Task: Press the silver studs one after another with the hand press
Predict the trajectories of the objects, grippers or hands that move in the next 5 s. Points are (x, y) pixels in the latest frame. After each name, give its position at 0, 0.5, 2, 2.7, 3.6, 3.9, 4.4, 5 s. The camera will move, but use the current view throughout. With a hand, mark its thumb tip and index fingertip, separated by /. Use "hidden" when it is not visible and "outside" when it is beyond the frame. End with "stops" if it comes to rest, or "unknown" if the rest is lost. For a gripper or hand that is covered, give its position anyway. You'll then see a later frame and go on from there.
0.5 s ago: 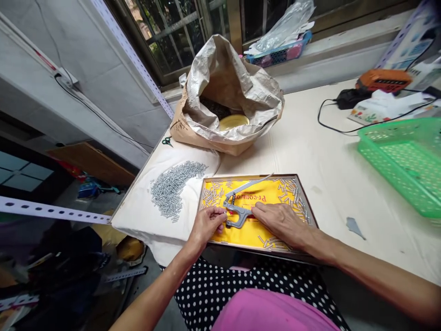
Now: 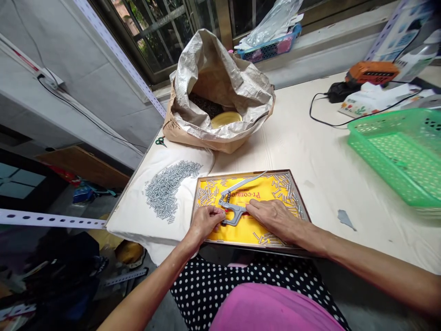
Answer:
silver hand press pliers: (238, 208) (239, 207) (239, 207) (244, 208) (237, 208) (233, 212) (251, 193) (242, 212)
left hand: (227, 215)/(223, 219) (227, 217)/(222, 221) (228, 218)/(221, 225) (242, 214)/(244, 204) (257, 226)/(259, 227) (216, 209)/(215, 219) (225, 223)/(224, 224) (173, 193)/(174, 193)
right hand: (256, 214)/(252, 217) (254, 213)/(252, 217) (248, 215)/(240, 189) (251, 210)/(251, 204) (250, 188)/(252, 189) (247, 225)/(250, 220) (265, 203)/(271, 209) (253, 217)/(261, 222)

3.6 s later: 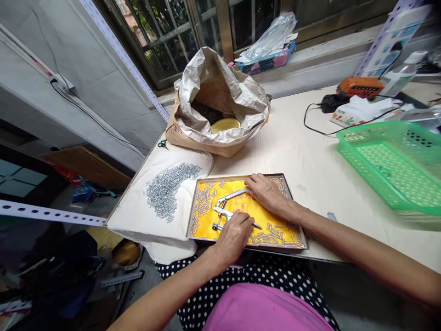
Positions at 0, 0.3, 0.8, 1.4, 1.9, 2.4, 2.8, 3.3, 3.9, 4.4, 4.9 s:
silver hand press pliers: (233, 208) (229, 212) (246, 194) (238, 212) (238, 209) (229, 204) (229, 204) (229, 204) (231, 208) (239, 208) (238, 208)
small silver stud: hidden hidden hidden hidden hidden (180, 189) (174, 196) (170, 203) (203, 210) (225, 214) (225, 218)
left hand: (252, 226)/(254, 227) (213, 209)/(212, 219) (222, 223)/(221, 224) (174, 193)/(175, 194) (173, 195)/(178, 195) (180, 188)/(180, 192) (178, 199)/(178, 198) (170, 204)/(170, 204) (205, 210)/(203, 211) (226, 213)/(221, 218) (228, 218)/(218, 224)
right hand: (247, 190)/(248, 191) (243, 225)/(246, 220) (259, 204)/(265, 210) (248, 217)/(256, 222) (249, 216)/(255, 220) (213, 194)/(210, 190) (174, 196)/(178, 197) (169, 199)/(172, 200) (236, 215)/(241, 211) (246, 213)/(248, 215) (247, 213)/(246, 215)

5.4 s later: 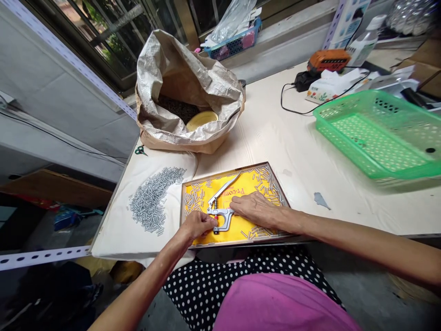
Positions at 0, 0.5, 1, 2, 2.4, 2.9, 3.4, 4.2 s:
silver hand press pliers: (227, 209) (228, 208) (228, 208) (235, 207) (221, 209) (219, 214) (231, 195) (225, 214)
left hand: (224, 223)/(209, 231) (224, 222)/(210, 231) (221, 223)/(210, 232) (233, 211)/(232, 209) (248, 224)/(249, 216) (201, 215)/(202, 223) (215, 226)/(214, 227) (163, 205)/(167, 207)
right hand: (235, 211)/(236, 213) (237, 217)/(225, 189) (236, 214)/(226, 193) (240, 206)/(239, 208) (238, 191)/(237, 191) (238, 222)/(241, 218) (253, 202)/(258, 204) (244, 216)/(250, 219)

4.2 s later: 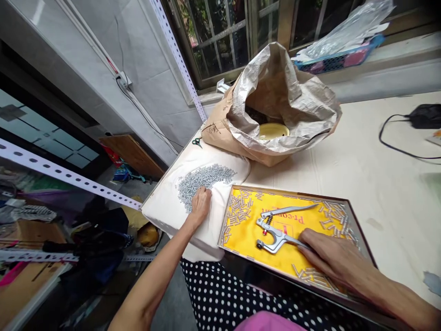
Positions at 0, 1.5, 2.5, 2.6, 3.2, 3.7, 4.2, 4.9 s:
silver hand press pliers: (281, 234) (276, 229) (276, 230) (276, 230) (275, 230) (284, 230) (281, 224) (274, 239)
left hand: (208, 195)/(210, 198) (265, 237)/(259, 243) (267, 240)/(259, 247) (266, 240)/(258, 247) (266, 237)/(261, 236) (284, 240)/(285, 222) (285, 239)/(286, 230) (245, 226)/(247, 230)
right hand: (301, 246)/(306, 252) (293, 237)/(288, 240) (287, 241)/(284, 211) (288, 242)/(286, 215) (288, 240)/(288, 219) (295, 239)/(295, 226) (291, 234)/(290, 221) (288, 249)/(292, 247)

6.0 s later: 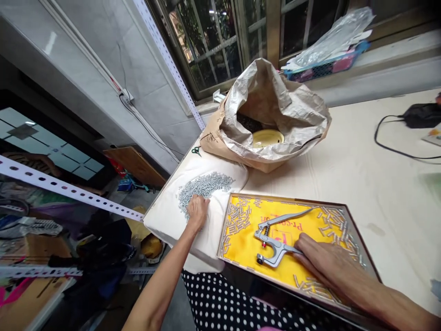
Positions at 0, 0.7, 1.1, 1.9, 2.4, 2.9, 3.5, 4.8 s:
small silver stud: hidden (223, 210) (262, 247) (265, 252) (264, 254) hidden hidden hidden
left hand: (207, 199)/(205, 204) (223, 212)/(223, 215) (266, 248)/(260, 250) (269, 252)/(260, 258) (266, 252)/(258, 260) (291, 249)/(293, 228) (302, 268)/(301, 269) (208, 200)/(209, 201)
right hand: (296, 253)/(303, 260) (291, 249)/(295, 254) (297, 251)/(292, 255) (291, 253)/(288, 242) (292, 250)/(281, 219) (298, 249)/(294, 230) (298, 222)/(298, 224) (296, 218)/(293, 220)

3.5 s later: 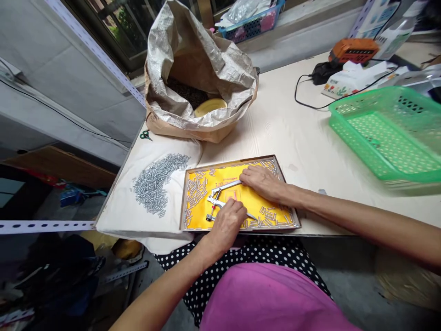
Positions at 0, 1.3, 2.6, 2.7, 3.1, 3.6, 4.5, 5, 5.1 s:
silver hand press pliers: (226, 198) (230, 204) (230, 201) (229, 202) (227, 205) (227, 204) (228, 205) (235, 200) (236, 198)
small silver stud: hidden hidden (209, 208) (209, 209) (215, 213) (217, 217) (217, 219) hidden hidden
left hand: (246, 215)/(246, 216) (163, 186)/(166, 187) (208, 209)/(210, 210) (212, 209)/(209, 212) (220, 214)/(215, 216) (221, 218)/(215, 223) (221, 218)/(213, 225) (237, 210)/(237, 189) (239, 208)/(238, 187)
right hand: (242, 181)/(243, 183) (238, 178)/(239, 181) (234, 205)/(236, 205) (235, 204)/(236, 208) (236, 205)/(235, 208) (236, 208)/(233, 209) (238, 210)/(230, 187) (239, 209)/(229, 184) (243, 209)/(235, 186)

